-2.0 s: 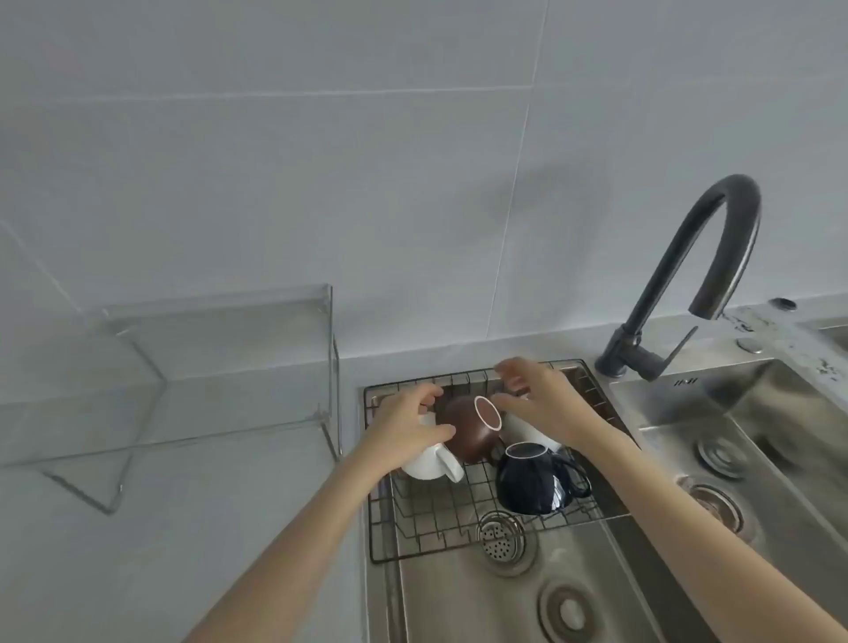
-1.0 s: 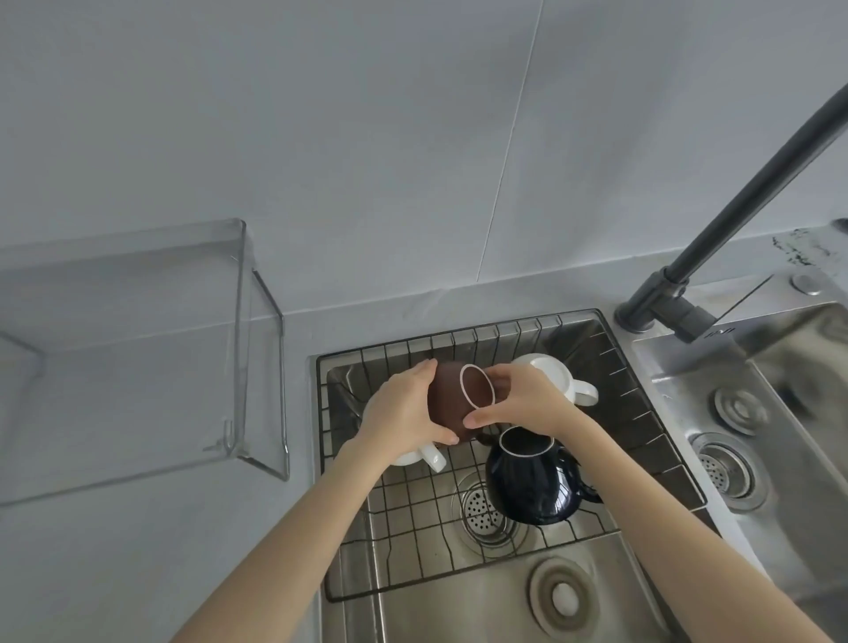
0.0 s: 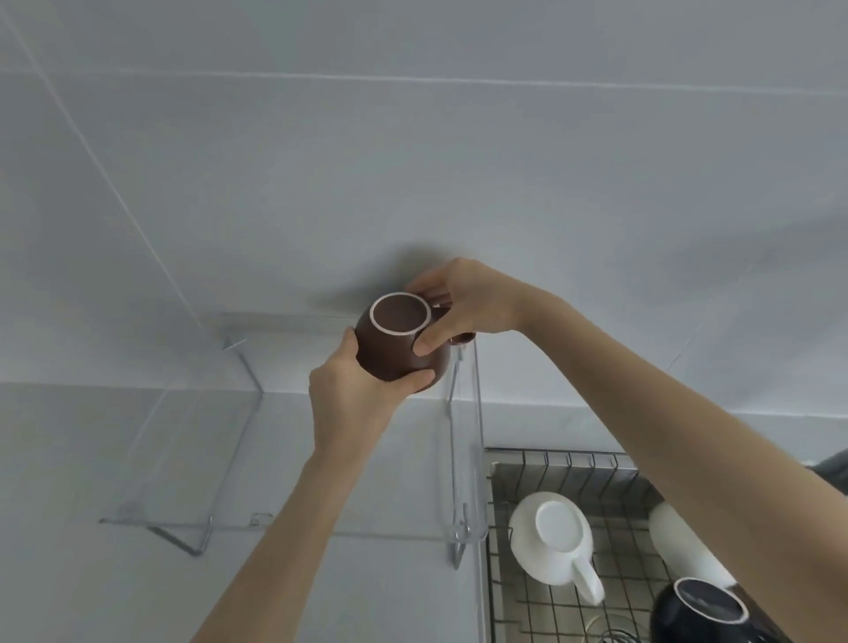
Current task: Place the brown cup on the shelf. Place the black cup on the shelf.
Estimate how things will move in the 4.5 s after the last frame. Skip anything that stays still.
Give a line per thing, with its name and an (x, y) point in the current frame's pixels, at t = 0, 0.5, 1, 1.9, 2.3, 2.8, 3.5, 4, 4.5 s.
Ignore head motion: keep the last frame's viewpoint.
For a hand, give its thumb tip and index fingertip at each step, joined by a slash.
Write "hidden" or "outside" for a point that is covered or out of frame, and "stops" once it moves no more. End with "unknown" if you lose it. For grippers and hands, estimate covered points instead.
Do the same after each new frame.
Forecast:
brown cup: (403, 341) (404, 354) stops
black cup: (702, 615) (702, 615) (702, 615) outside (706, 638) (623, 494) (393, 457) (399, 463) (392, 467)
left hand: (435, 375)/(387, 342) (438, 385)/(389, 352) (438, 390)/(386, 355) outside/(698, 627) outside/(703, 625) (687, 584)/(626, 473) (396, 530)/(387, 435) (394, 533)/(384, 435) (582, 514)/(570, 403)
right hand: (416, 352)/(401, 307) (419, 365)/(401, 323) (420, 371)/(400, 324) outside/(760, 600) outside/(729, 626) (683, 547)/(689, 495) (396, 492)/(408, 423) (400, 501)/(425, 428) (585, 438)/(572, 404)

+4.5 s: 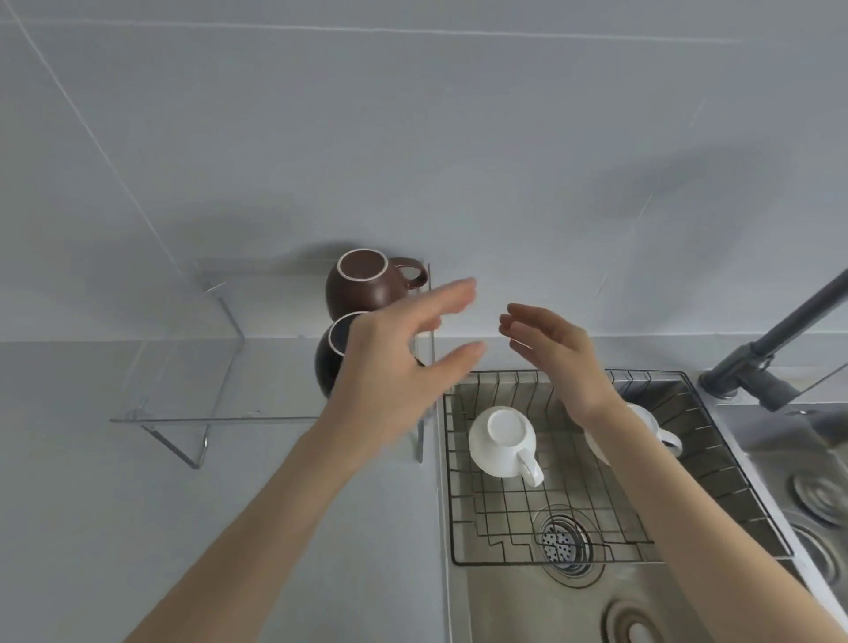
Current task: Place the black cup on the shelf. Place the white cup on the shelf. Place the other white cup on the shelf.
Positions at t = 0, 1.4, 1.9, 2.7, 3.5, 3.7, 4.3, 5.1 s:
white cup: (502, 441) (540, 405) (405, 266) (234, 302) (234, 297) stops
left hand: (485, 349)/(478, 274) (543, 436)/(526, 367) (407, 306)/(387, 223) (217, 316)/(211, 266) (224, 313)/(210, 274) (255, 285)/(219, 227) (621, 428)/(590, 373) (644, 459)/(597, 404)
right hand: (512, 330)/(504, 310) (546, 438)/(555, 379) (421, 302)/(416, 245) (236, 315)/(246, 284) (234, 306)/(243, 292) (267, 274)/(273, 241) (664, 370)/(652, 357) (632, 451)/(643, 405)

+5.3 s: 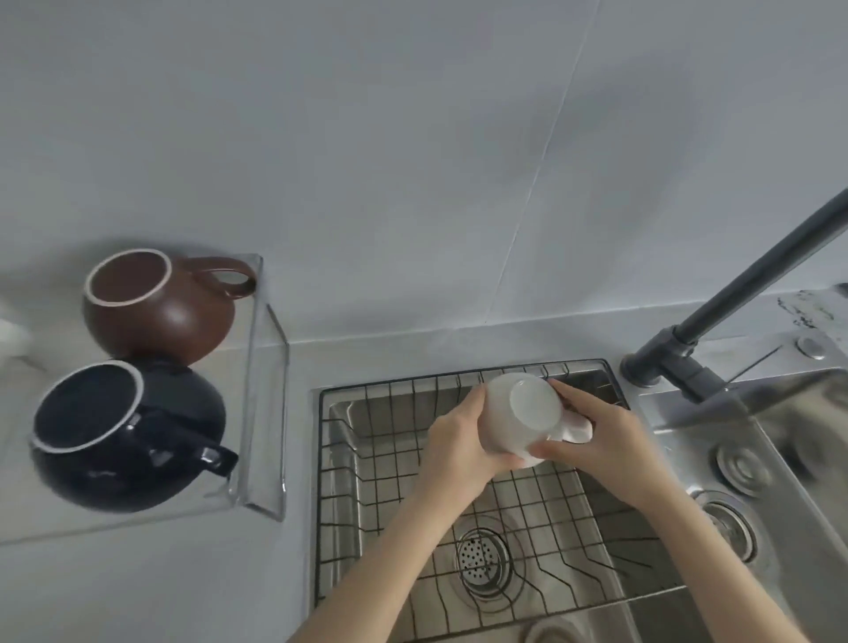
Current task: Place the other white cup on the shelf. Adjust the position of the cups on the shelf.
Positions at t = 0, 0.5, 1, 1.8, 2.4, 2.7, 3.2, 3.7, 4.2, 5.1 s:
brown cup: (159, 308) (159, 308) (159, 308) (159, 308) (159, 308) (159, 308) (159, 308) (159, 308) (159, 308) (138, 309)
white cup: (8, 337) (8, 337) (8, 337) (8, 337) (8, 337) (8, 337) (8, 337) outside outside outside
white cup: (521, 418) outside outside outside outside outside outside stops
left hand: (544, 459)/(499, 387) outside outside outside outside outside outside outside outside outside/(91, 284)
right hand: (532, 454)/(544, 379) outside outside outside outside outside outside outside outside (243, 266)/(228, 265)

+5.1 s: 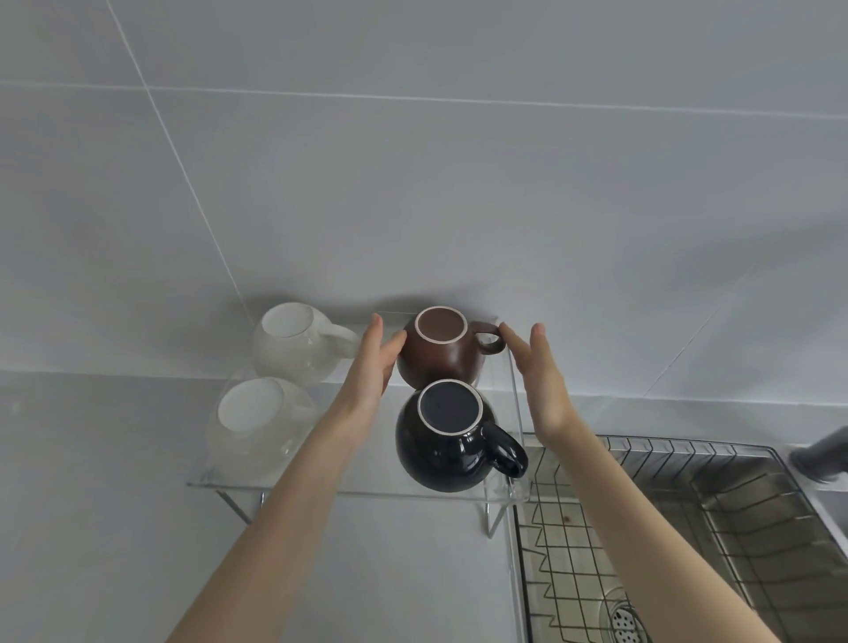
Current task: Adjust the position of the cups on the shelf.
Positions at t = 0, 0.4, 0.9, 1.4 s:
left hand: (382, 313)/(407, 326) (382, 319)/(409, 326) (379, 352)/(408, 344) (368, 390)/(406, 388)
right hand: (536, 327)/(498, 324) (538, 342)/(500, 333) (571, 366)/(533, 346) (545, 497)/(521, 445)

